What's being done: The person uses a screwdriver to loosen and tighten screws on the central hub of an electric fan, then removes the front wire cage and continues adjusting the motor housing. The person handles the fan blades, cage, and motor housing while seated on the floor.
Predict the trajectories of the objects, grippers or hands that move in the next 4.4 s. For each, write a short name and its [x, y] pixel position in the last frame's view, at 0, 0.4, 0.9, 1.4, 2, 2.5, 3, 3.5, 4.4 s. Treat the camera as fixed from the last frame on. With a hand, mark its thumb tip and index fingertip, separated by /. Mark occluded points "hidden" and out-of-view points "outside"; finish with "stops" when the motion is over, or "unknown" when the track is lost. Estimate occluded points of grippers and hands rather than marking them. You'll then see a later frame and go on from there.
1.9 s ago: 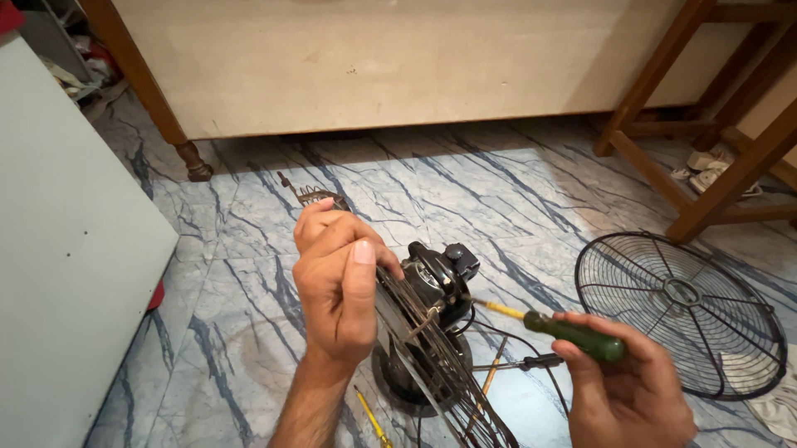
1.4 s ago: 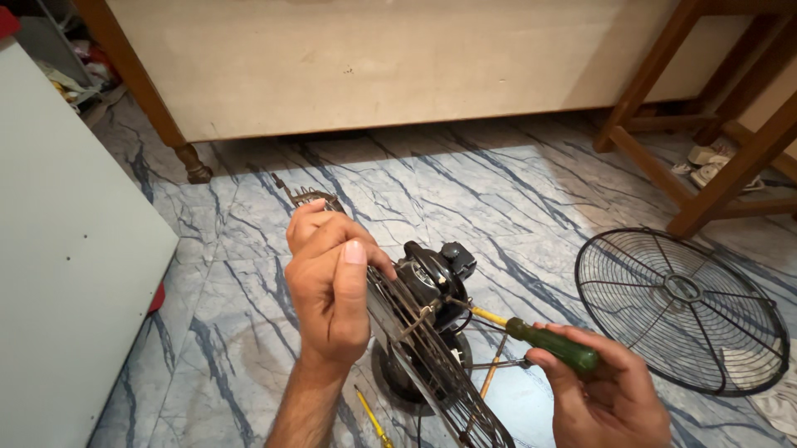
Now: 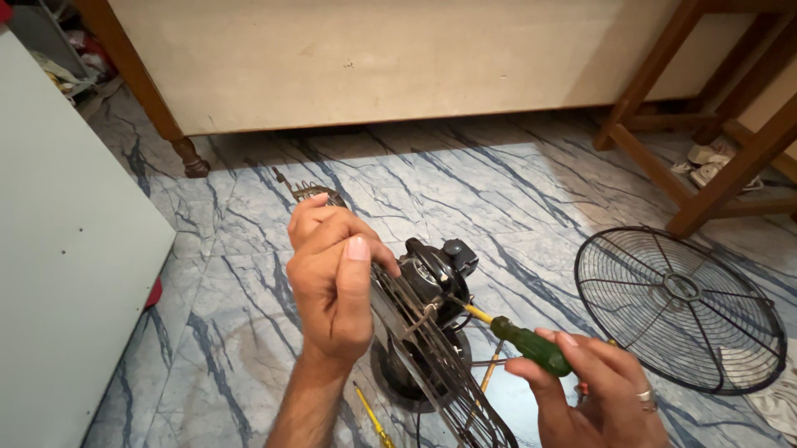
green-handled screwdriver: [511, 333] [512, 332] [508, 326] [501, 318] [505, 311] [512, 312] [510, 315] [506, 315] [542, 387]
right hand: [518, 359]/[561, 337] [540, 355]/[552, 327] [518, 353]/[540, 323] [524, 347]/[548, 317] [538, 330]/[547, 303] [549, 331]/[559, 301] [538, 338]/[572, 309] [529, 338]/[559, 309] [574, 361]/[580, 362]

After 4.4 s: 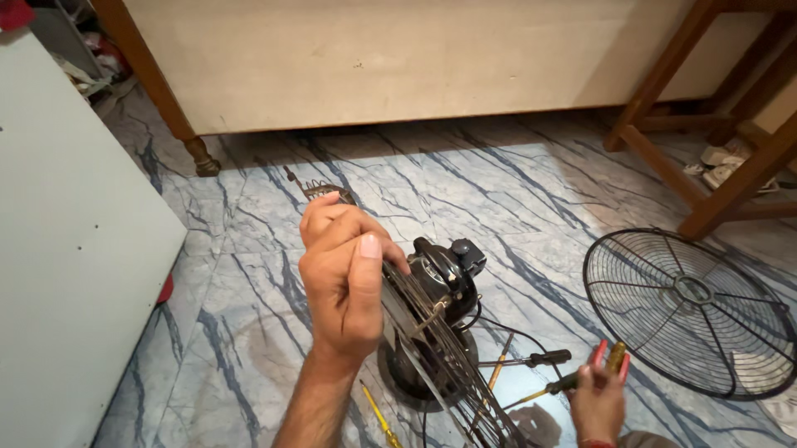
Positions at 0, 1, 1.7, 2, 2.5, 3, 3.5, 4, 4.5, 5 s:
green-handled screwdriver: [550, 389] [528, 426] [528, 426] [528, 426] [528, 426] [528, 426] [528, 426] [528, 426] [528, 426] [513, 406]
black electric table fan: [425, 312] [422, 301] [407, 289] [406, 280] [400, 285] [399, 281] [408, 282] [415, 265] [424, 249] [421, 244]
left hand: [374, 241]/[401, 269] [402, 354]/[343, 259] [331, 286]/[311, 237] [332, 274]/[317, 225] [451, 320]/[433, 299] [440, 307]/[430, 298] [365, 340]/[274, 330] [313, 258]/[277, 223] [463, 238]/[460, 227] [472, 235]/[463, 235]
right hand: [583, 363]/[590, 365] [493, 293]/[447, 256] [470, 287]/[452, 260] [456, 259]/[446, 228] [442, 245]/[432, 230] [444, 254]/[438, 229] [480, 272]/[470, 255] [460, 317]/[481, 288] [495, 342]/[502, 320] [514, 385]/[546, 383]

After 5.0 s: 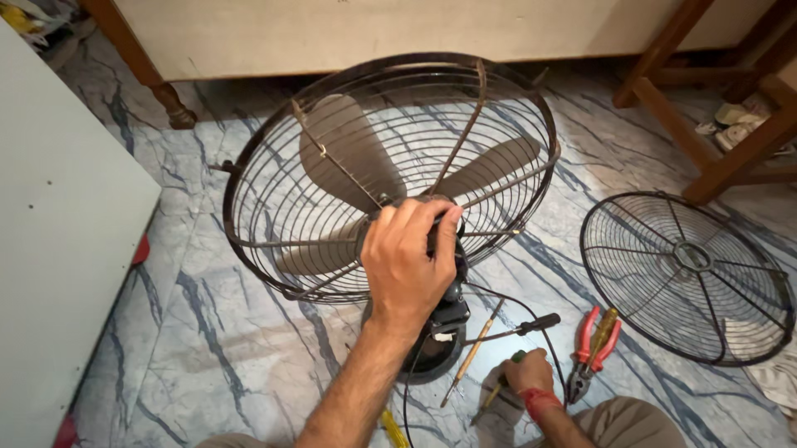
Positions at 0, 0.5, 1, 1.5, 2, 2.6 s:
green-handled screwdriver: [501, 385] [583, 266] [678, 235] [725, 217] [672, 217] [612, 226]
black electric table fan: [401, 221] [406, 217] [439, 220] [450, 226] [448, 222] [440, 221]
left hand: [459, 212]/[450, 212] [440, 200]/[426, 232] [450, 210]/[434, 235] [446, 207]/[434, 234] stops
right hand: [504, 359]/[536, 357] [608, 256]/[620, 234] [654, 237]/[667, 220] [622, 249]/[648, 238] [605, 251]/[633, 243] [597, 245]/[624, 249]

